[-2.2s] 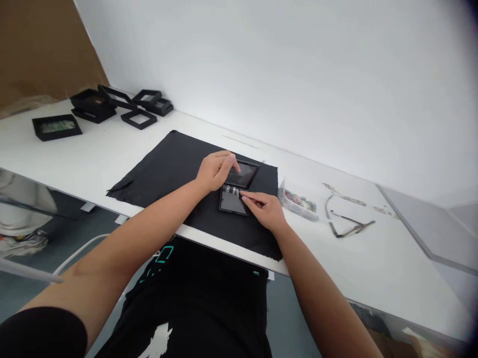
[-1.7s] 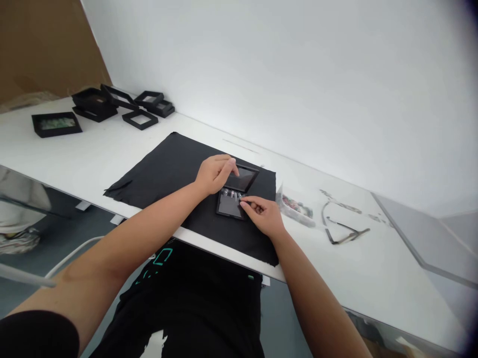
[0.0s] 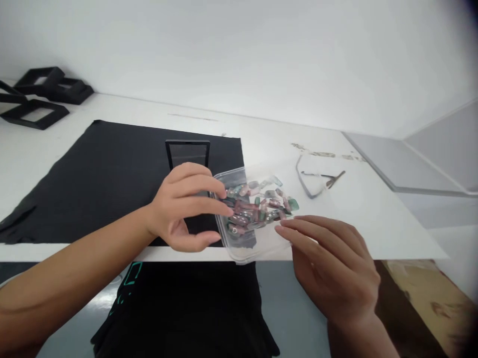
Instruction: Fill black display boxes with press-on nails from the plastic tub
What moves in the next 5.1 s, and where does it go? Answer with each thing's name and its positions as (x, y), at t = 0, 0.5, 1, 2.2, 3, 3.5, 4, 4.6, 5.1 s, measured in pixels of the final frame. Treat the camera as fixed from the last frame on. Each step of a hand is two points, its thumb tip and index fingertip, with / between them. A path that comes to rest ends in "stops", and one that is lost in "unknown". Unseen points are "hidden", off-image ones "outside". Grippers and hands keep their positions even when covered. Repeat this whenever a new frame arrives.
clear plastic tub of press-on nails: (256, 209) (263, 220) (249, 235) (241, 228) (274, 172) stops
wide grey press-on nail: hidden hidden hidden (278, 202) (269, 142) (204, 115) (171, 121) (178, 123) (180, 131)
left hand: (217, 233)/(226, 212) (221, 244)/(221, 226) (265, 224)/(246, 223) (275, 209)/(271, 207) (276, 164)/(249, 174) (207, 128)/(196, 159) (169, 133)/(182, 170) (176, 136)/(182, 166) (182, 149)/(183, 155)
right hand: (296, 236)/(278, 231) (294, 256)/(279, 254) (276, 258)/(262, 255) (280, 244)/(263, 240) (298, 187)/(303, 177) (223, 161)/(209, 121) (168, 134)/(151, 96) (186, 135)/(165, 113) (190, 156)/(173, 109)

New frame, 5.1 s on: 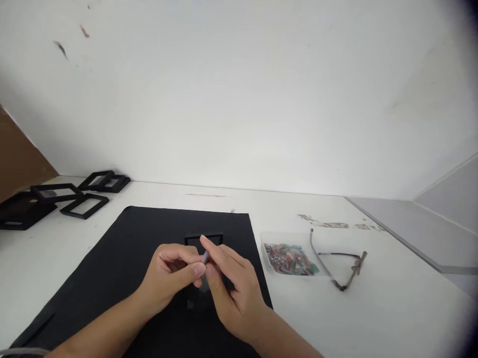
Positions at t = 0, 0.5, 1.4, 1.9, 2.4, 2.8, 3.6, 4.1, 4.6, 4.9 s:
clear plastic tub of press-on nails: (290, 258) (290, 258) (290, 258) (290, 258) (290, 258) (290, 258) (285, 255) (289, 290) (289, 296) (289, 296)
wide grey press-on nail: (205, 258) (210, 264) (216, 271) (219, 269) (212, 261) (222, 269) (219, 271) stops
left hand: (204, 265)/(204, 270) (209, 261)/(207, 268) (219, 275)/(219, 277) (221, 274)/(215, 274) (206, 248)/(203, 268) (220, 275)/(211, 288) (231, 307)/(219, 310) (238, 333)/(233, 331) (239, 339)/(240, 339) (243, 355)/(253, 344)
right hand: (211, 270)/(200, 238) (205, 270)/(193, 244) (216, 268)/(208, 259) (217, 270)/(213, 258) (214, 267)/(213, 258) (220, 275)/(222, 269) (260, 269)/(265, 250) (309, 343)/(291, 319) (299, 319)/(297, 316) (292, 311)/(290, 317)

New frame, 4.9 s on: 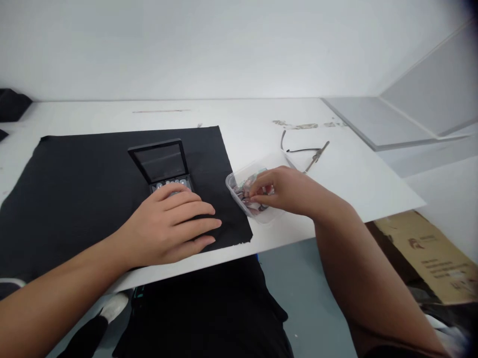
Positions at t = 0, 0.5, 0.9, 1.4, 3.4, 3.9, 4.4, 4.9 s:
long grey press-on nail: hidden hidden hidden (265, 179) hidden (189, 196) (175, 201) (175, 193)
left hand: (210, 234)/(218, 224) (205, 222)/(210, 222) (208, 232)/(209, 224) (207, 230)/(206, 226) (196, 218)/(204, 200) (188, 210)/(188, 203) (170, 209)/(166, 203) (168, 193)/(166, 190)
right hand: (255, 198)/(253, 202) (277, 200)/(272, 199) (265, 205)/(265, 207) (265, 183)/(267, 186) unknown

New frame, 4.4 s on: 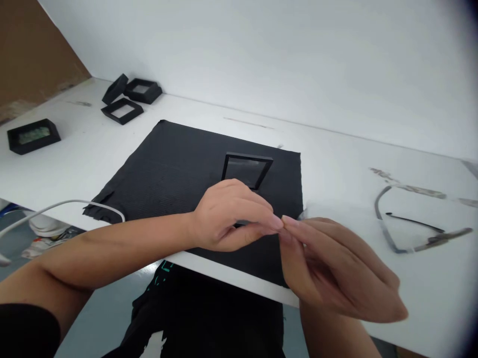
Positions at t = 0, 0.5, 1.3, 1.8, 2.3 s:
long grey press-on nail: (282, 223) (285, 216) (281, 201) (240, 209) hidden
left hand: (277, 228)/(278, 222) (277, 212)/(277, 208) (250, 187)/(245, 169) (240, 177)/(247, 177) (236, 186)/(259, 206)
right hand: (280, 223)/(285, 217) (283, 217)/(291, 206) (269, 206)/(283, 189) (234, 214)/(234, 206) (231, 214)/(240, 217)

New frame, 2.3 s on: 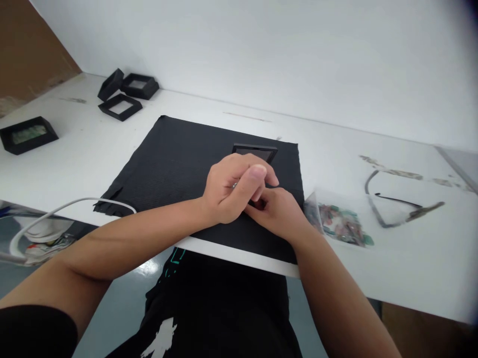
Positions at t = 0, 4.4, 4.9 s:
slender grey press-on nail: hidden (348, 216) (458, 196)
right hand: (240, 203)/(247, 205) (349, 210)/(347, 213) (452, 196)/(454, 198)

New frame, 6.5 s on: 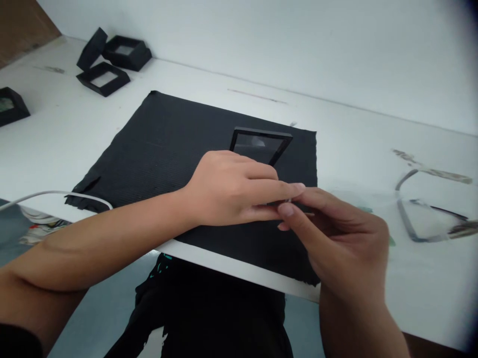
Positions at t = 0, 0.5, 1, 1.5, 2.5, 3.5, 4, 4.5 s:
slender grey press-on nail: (288, 201) (278, 194) (251, 195) (250, 198) (256, 193) (247, 199) (246, 197) (240, 196)
left hand: (297, 212)/(301, 190) (281, 210)/(269, 171) (280, 156)/(253, 166) (282, 158)/(254, 171) (227, 164)/(263, 172) (242, 161)/(225, 182) (257, 173)/(225, 191) (254, 167)/(213, 182)
right hand: (281, 204)/(286, 196) (282, 188)/(277, 195) (255, 195)/(261, 209) (252, 203)/(254, 201) (258, 197)/(265, 199) (249, 203)/(258, 208) (251, 198)/(253, 205) (249, 205)/(238, 195)

